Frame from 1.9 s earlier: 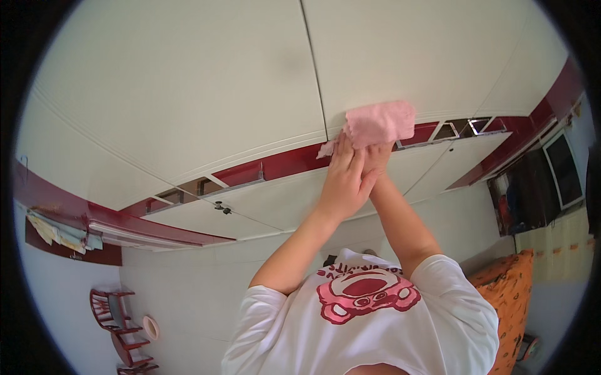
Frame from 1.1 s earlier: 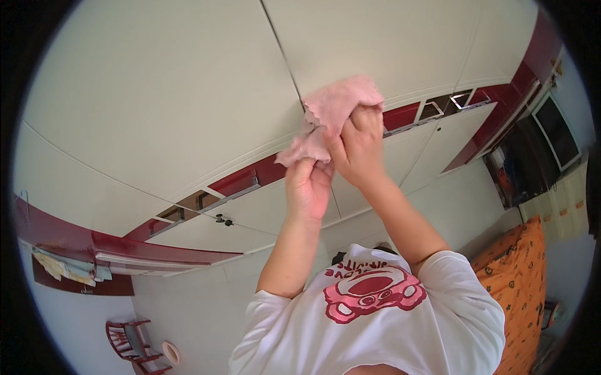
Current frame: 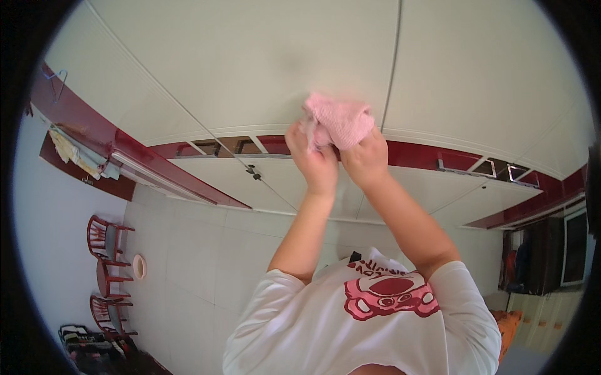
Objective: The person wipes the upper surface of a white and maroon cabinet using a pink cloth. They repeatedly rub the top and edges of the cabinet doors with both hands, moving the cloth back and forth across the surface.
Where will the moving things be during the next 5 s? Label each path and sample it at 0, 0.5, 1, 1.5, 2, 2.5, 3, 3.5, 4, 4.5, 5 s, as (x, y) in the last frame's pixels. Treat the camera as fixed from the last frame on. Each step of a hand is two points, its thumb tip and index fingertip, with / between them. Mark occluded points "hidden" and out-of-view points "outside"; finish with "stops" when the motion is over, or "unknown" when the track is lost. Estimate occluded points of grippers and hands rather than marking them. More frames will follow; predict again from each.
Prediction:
pink cloth: (338, 120) (343, 170) (402, 117) (256, 127) (403, 118) (494, 140) (394, 72) (294, 127) outside outside outside
left hand: (322, 135)/(313, 119) (346, 182)/(342, 168) (420, 158)/(399, 110) (261, 133)/(267, 126) (427, 146)/(409, 106) (497, 171)/(506, 140) (424, 109)/(393, 60) (317, 141)/(284, 124) outside unknown
right hand: (341, 137)/(335, 121) (337, 178)/(334, 166) (405, 125)/(403, 107) (270, 156)/(261, 140) (393, 151)/(396, 131) (460, 149)/(468, 130) (386, 107)/(389, 82) (303, 156)/(296, 139) (362, 178)/(352, 167) (385, 160)/(376, 149) (424, 159)/(434, 133)

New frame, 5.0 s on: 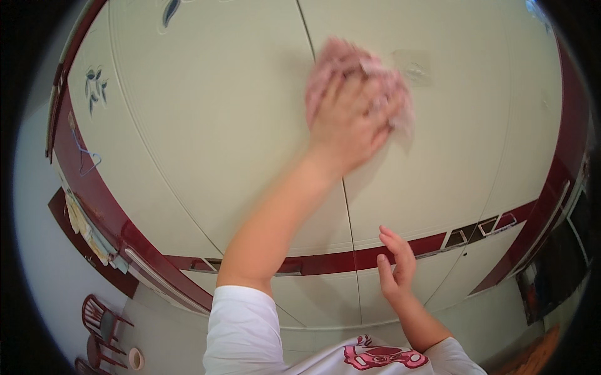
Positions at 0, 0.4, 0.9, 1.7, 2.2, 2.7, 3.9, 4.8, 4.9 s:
pink cloth: (357, 86) (396, 187) (393, 44) outside (484, 114) (471, 91) (248, 222) (458, 206) (444, 217)
left hand: (387, 122)/(399, 100) (407, 197)/(421, 182) (422, 78)/(433, 55) (456, 1)/outside (497, 144)/(510, 123) (489, 123)/(494, 98) (266, 210)/(252, 202) (474, 226)/(480, 206) (461, 232)/(464, 213)
right hand: (381, 256)/(381, 237) (396, 241)/(403, 210) (416, 160)/(428, 124) (485, 146)/(493, 113) (485, 136)/(487, 111) (501, 153)/(503, 125) (377, 229)/(382, 201) (469, 225)/(474, 207) (453, 233)/(461, 214)

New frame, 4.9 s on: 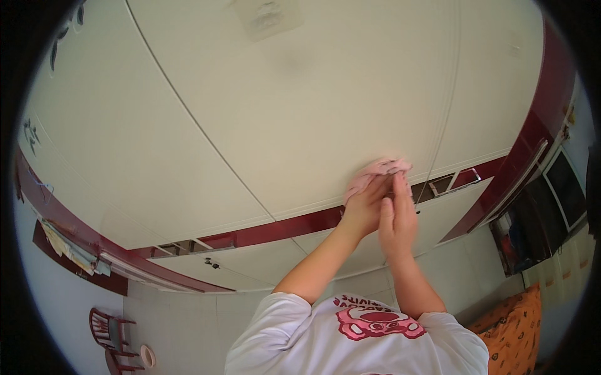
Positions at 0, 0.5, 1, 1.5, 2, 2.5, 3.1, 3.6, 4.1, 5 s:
pink cloth: (377, 178) (295, 194) (285, 199) (315, 213) (387, 192) (399, 190) (303, 215) (368, 199) (362, 201) (353, 207)
left hand: (401, 196)/(404, 174) (318, 207)/(318, 193) (296, 222)/(304, 209) (292, 218)/(300, 205) (378, 219)/(388, 195) (382, 217)/(397, 196) (301, 238)/(295, 218) (357, 226)/(363, 210) (357, 236)/(356, 209) (327, 231)/(334, 219)
right hand: (387, 200)/(397, 176) (296, 237)/(298, 208) (286, 255)/(294, 223) (319, 230)/(325, 214) (391, 203)/(395, 195) (399, 190)/(405, 188) (305, 234)/(311, 222) (367, 205)/(380, 191) (362, 204)/(369, 204) (354, 203)/(360, 204)

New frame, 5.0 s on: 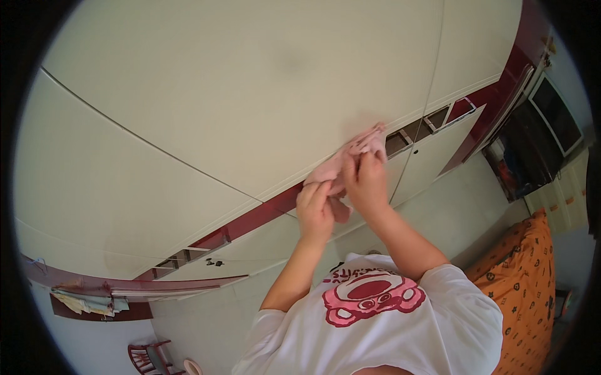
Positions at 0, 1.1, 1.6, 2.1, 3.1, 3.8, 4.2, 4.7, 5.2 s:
pink cloth: (346, 162) (385, 162) (356, 172) (293, 197) (288, 217) (344, 197) (344, 199) (348, 217) (339, 208)
left hand: (323, 196)/(327, 181) (377, 191)/(370, 168) (347, 214)/(347, 201) (296, 239)/(292, 229) (299, 239)/(292, 228) (345, 226)/(340, 212) (341, 228)/(336, 214) (353, 234)/(353, 223) (346, 225)/(344, 214)
right hand: (345, 158)/(353, 157) (395, 133)/(395, 135) (345, 166)/(354, 168) (286, 224)/(290, 216) (293, 221)/(292, 216) (343, 189)/(346, 180) (344, 185)/(342, 181) (353, 197)/(351, 193) (343, 186)/(345, 177)

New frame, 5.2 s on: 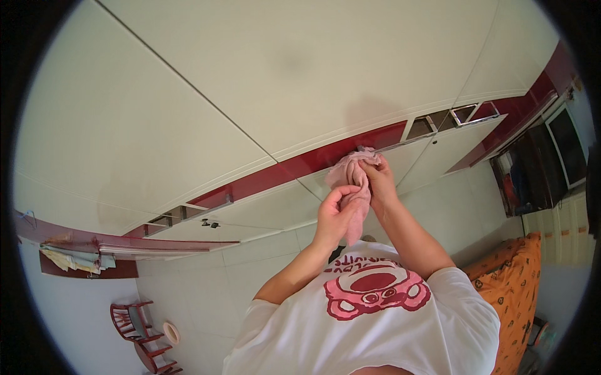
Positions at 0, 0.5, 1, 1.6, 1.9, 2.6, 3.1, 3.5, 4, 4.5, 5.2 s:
pink cloth: (353, 183) (372, 166) (407, 163) (381, 166) (370, 164) (414, 154) (372, 169) (315, 172) (300, 209) (283, 217) (283, 203)
left hand: (358, 201)/(357, 189) (372, 197)/(371, 184) (393, 183)/(393, 173) (379, 193)/(379, 186) (376, 196)/(375, 190) (394, 187)/(394, 176) (357, 193)/(355, 183) (332, 207)/(327, 194) (301, 222)/(302, 217) (274, 215)/(276, 213) (275, 199)/(279, 195)
right hand: (360, 161)/(363, 153) (374, 162)/(371, 148) (420, 150)/(420, 142) (385, 161)/(386, 154) (378, 165)/(372, 158) (428, 125)/(434, 119) (383, 140)/(385, 137) (307, 157)/(310, 160) (296, 184)/(295, 182) (284, 195)/(284, 192) (282, 186)/(284, 184)

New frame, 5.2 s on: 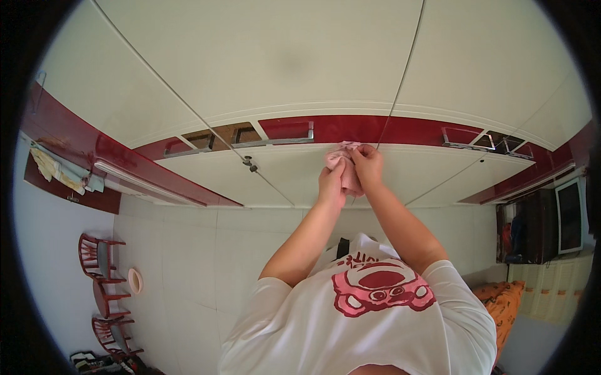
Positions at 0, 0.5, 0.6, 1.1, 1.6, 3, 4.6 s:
pink cloth: (346, 167) (344, 128) (344, 138) (335, 122) (328, 127) (356, 145) (194, 147)
left hand: (341, 159)/(342, 158) (350, 148)/(347, 129) (352, 157)/(349, 139) (341, 143)/(339, 123) (334, 151)/(324, 125) (384, 153)/(365, 139) (192, 162)/(188, 153)
right hand: (352, 149)/(352, 149) (356, 139)/(356, 130) (357, 145)/(357, 139) (351, 130)/(351, 122) (344, 136)/(343, 127) (367, 159)/(371, 153) (202, 164)/(198, 156)

